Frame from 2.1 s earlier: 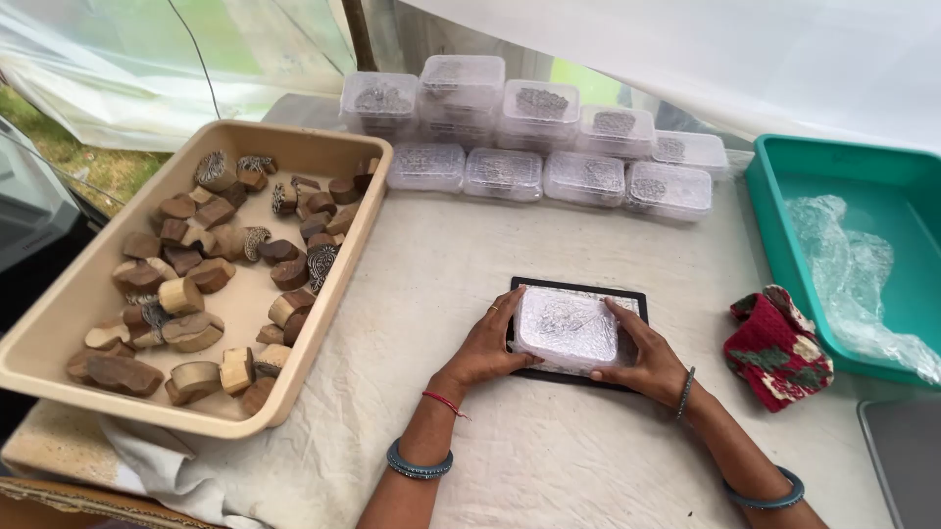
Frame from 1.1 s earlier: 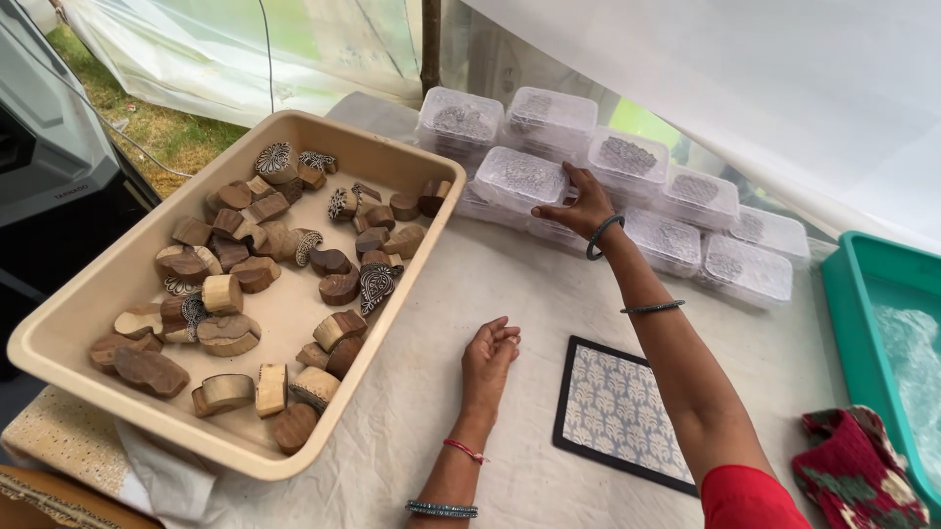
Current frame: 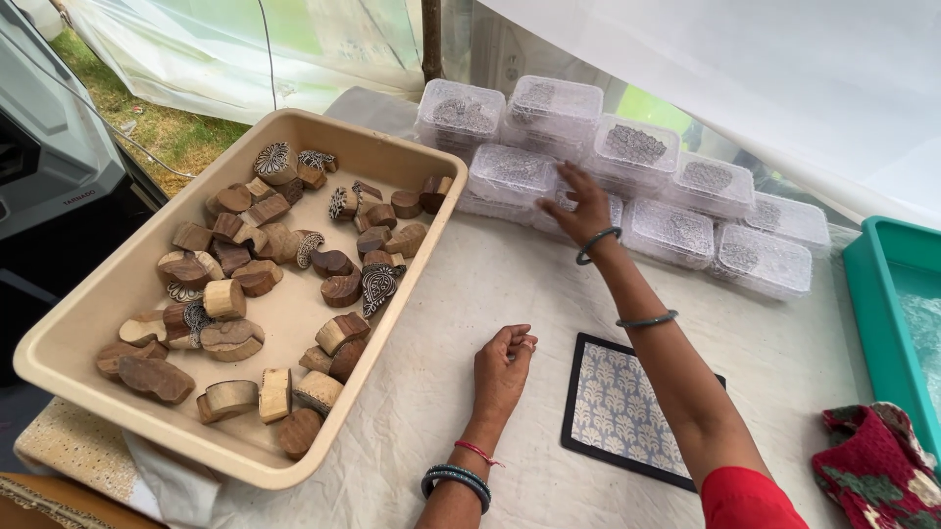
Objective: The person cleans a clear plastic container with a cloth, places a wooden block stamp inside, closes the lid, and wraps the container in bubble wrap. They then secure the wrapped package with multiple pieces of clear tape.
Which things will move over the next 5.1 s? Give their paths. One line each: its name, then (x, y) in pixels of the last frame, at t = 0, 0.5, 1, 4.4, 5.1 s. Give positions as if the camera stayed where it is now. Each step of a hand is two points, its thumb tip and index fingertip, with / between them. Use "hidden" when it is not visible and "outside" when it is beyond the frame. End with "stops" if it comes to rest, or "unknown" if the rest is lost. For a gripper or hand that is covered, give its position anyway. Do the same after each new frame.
clear hinged plastic container: hidden hidden hidden outside (698, 421)
left hand: (528, 341)/(529, 329) (532, 345)/(534, 335) (535, 344)/(537, 334) outside (694, 469)/(715, 370)
right hand: (537, 203)/(553, 166) (536, 208)/(551, 203) (531, 191)/(551, 173) (680, 435)/(682, 419) (724, 422)/(731, 382)

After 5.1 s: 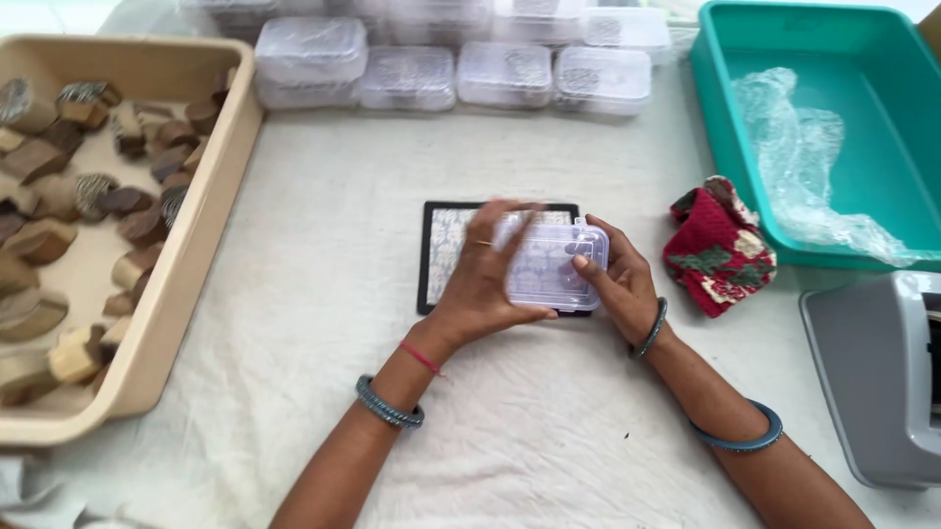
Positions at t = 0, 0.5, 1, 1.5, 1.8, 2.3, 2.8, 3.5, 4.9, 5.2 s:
clear hinged plastic container: (551, 266) (535, 272) (519, 280) (523, 240) (529, 288) (494, 246) (504, 266) (504, 265) (492, 266) (493, 263)
red floral cloth: (718, 248) (718, 248) (718, 248) (718, 248) (718, 248) (692, 216) (525, 210) (491, 241) (485, 261) (554, 260)
left hand: (552, 312)/(539, 208) (468, 220)/(517, 237) (489, 257)/(514, 220) (425, 226)/(445, 176) (403, 202)/(466, 186) (435, 211)/(476, 222) (466, 225)/(489, 213) (494, 264)/(489, 211) (413, 219)/(488, 208) (422, 220)/(492, 220)
right hand: (578, 259)/(586, 219) (566, 268)/(576, 227) (555, 280)/(560, 238) (587, 248)/(640, 186) (578, 222)/(564, 191) (669, 244)/(698, 181) (541, 218)/(537, 179) (486, 264)/(471, 233) (464, 281)/(447, 244) (553, 258)/(545, 230)

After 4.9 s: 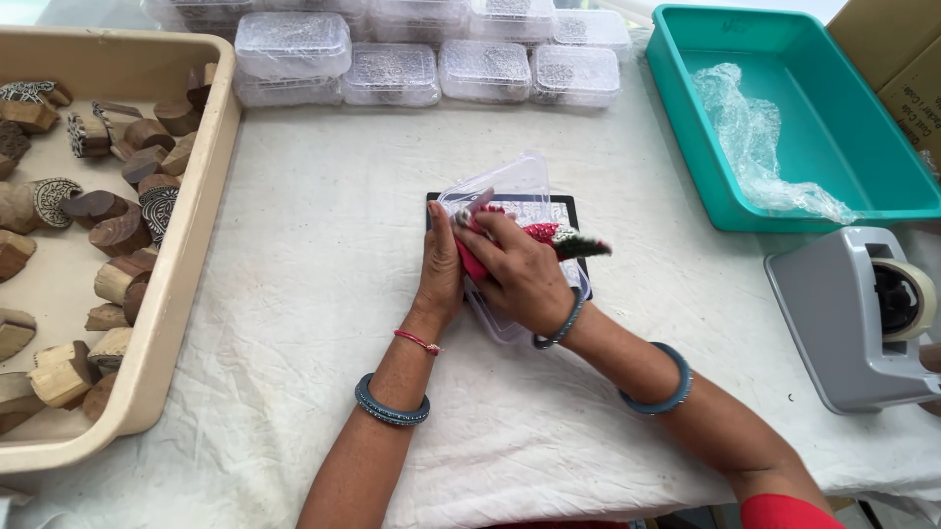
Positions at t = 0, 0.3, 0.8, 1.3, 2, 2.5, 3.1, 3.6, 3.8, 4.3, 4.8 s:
clear hinged plastic container: (504, 250) (507, 246) (509, 221) (489, 198) (498, 198) (509, 193) (460, 192) (489, 207) (524, 234) (521, 217) (452, 189)
red floral cloth: (512, 240) (565, 239) (568, 239) (516, 237) (506, 240) (516, 259) (525, 319) (560, 240) (531, 267) (552, 257) (540, 262)
left hand: (430, 206)/(491, 196) (440, 205)/(497, 206) (472, 211)/(484, 192) (447, 205)/(473, 192) (453, 204)/(484, 207) (469, 207)/(475, 199) (412, 199)/(442, 197) (427, 199)/(454, 205) (466, 204)/(481, 179) (463, 202)/(481, 179) (407, 213)/(437, 206)
right hand: (477, 267)/(460, 230) (556, 240)/(548, 213) (561, 193)/(567, 202) (524, 261)/(518, 210) (495, 285)/(483, 246) (512, 258)/(513, 240) (551, 294)/(522, 290) (577, 210)/(557, 197) (555, 214)/(516, 211) (579, 199)/(541, 195) (528, 254)/(535, 230)

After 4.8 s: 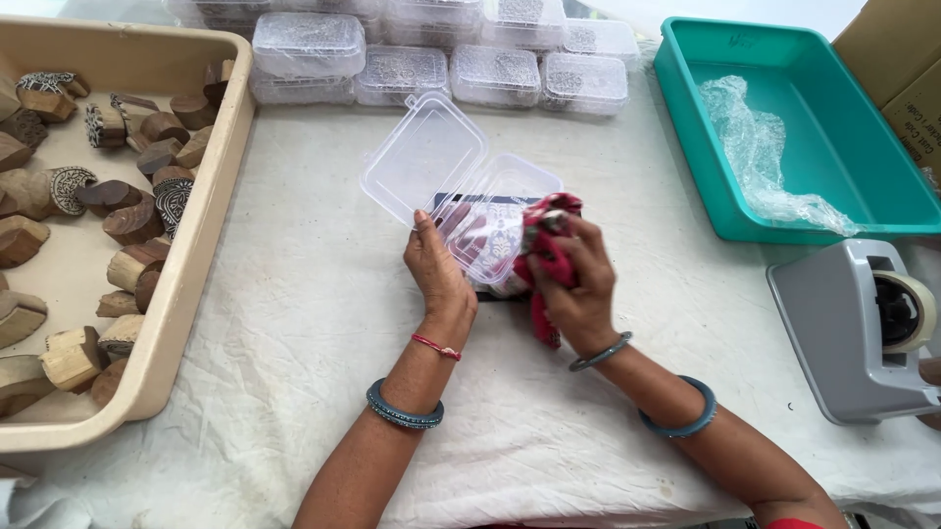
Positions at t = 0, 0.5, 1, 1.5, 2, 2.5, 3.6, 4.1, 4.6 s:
clear hinged plastic container: (463, 191) (476, 182) (473, 159) (480, 181) (519, 225) hidden (521, 248) (520, 235) (528, 243)
red floral cloth: (547, 262) (499, 264) (545, 260) (501, 286) (659, 165) (511, 234) (622, 265) (542, 220) (533, 214)
left hand: (418, 212)/(448, 207) (463, 213)/(465, 206) (461, 212)/(474, 209) (462, 224)/(472, 213) (465, 217)/(477, 202) (489, 226)/(480, 214) (475, 229)/(483, 218) (501, 231)/(507, 218) (507, 241)/(509, 228)
right hand: (535, 256)/(543, 233) (503, 287)/(492, 255) (539, 247)/(540, 223) (505, 262)/(505, 241) (685, 133)/(694, 110) (505, 271)/(477, 244) (611, 279)/(602, 256) (516, 235)/(509, 193) (515, 230)/(506, 185)

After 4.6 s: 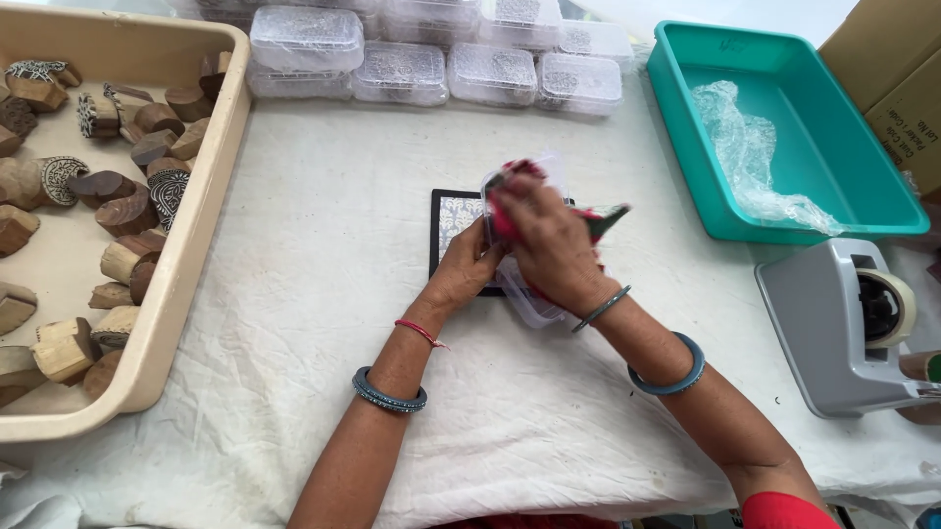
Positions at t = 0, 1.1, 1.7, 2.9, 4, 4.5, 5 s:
clear hinged plastic container: (529, 242) (525, 245) (523, 241) (494, 198) (472, 193) (477, 210) (532, 230)
red floral cloth: (537, 213) (550, 234) (540, 259) (506, 277) (502, 327) (585, 248) (535, 282)
left hand: (509, 241)/(511, 228) (510, 235)/(518, 216) (496, 216)/(518, 207) (437, 196)/(468, 169) (408, 190)/(449, 175) (402, 191)/(454, 188) (457, 191)/(488, 170)
right hand: (517, 229)/(510, 184) (543, 256)/(531, 231) (529, 244)/(510, 209) (493, 275)/(473, 245) (490, 305)/(469, 279) (599, 223)/(595, 194) (539, 218)/(505, 217)

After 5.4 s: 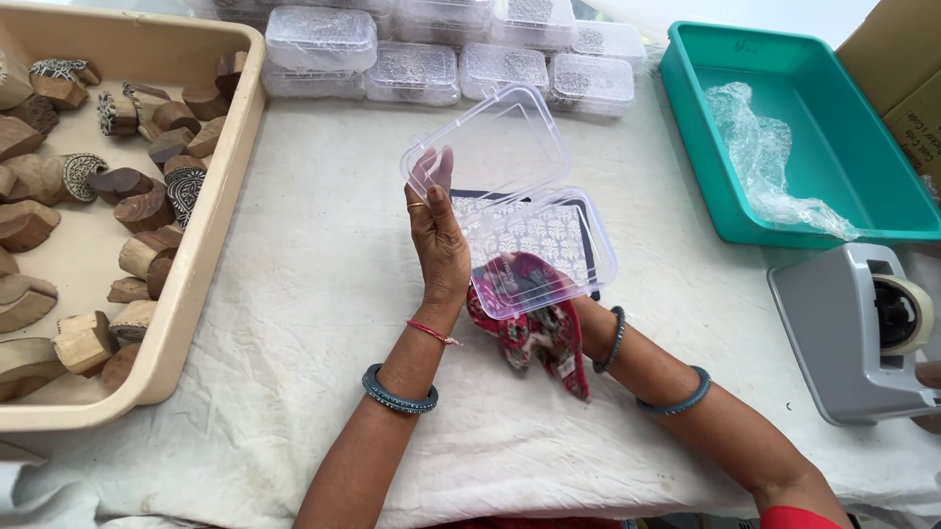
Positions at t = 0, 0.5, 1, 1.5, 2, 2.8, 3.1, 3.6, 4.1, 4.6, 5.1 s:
clear hinged plastic container: (512, 203) (487, 183) (505, 207) (516, 204) stops
red floral cloth: (529, 316) (588, 309) (743, 269) (704, 272) stops
oval carved wooden block stamp: (25, 301) (25, 301) (25, 301) (25, 301) (25, 301) (25, 301) (25, 301) (25, 301) (13, 305) (166, 146) (479, 208)
left hand: (436, 189)/(438, 155) (420, 187)/(440, 154) (461, 173)/(475, 180) (481, 193)/(452, 165) (499, 253)/(477, 206) (492, 252)/(462, 200) (422, 258)/(397, 215) outside outside/(18, 282) (112, 133)/(136, 98) (467, 177)/(508, 173)
right hand: (518, 273)/(498, 268) (587, 238)/(556, 254) (655, 258)/(665, 213) (549, 262)/(560, 258) (548, 259)/(549, 242) (551, 271)/(556, 238) (537, 271)/(544, 235) (541, 273)/(548, 235) (540, 272)/(546, 237) (545, 268)/(546, 243) (558, 260)/(566, 219)

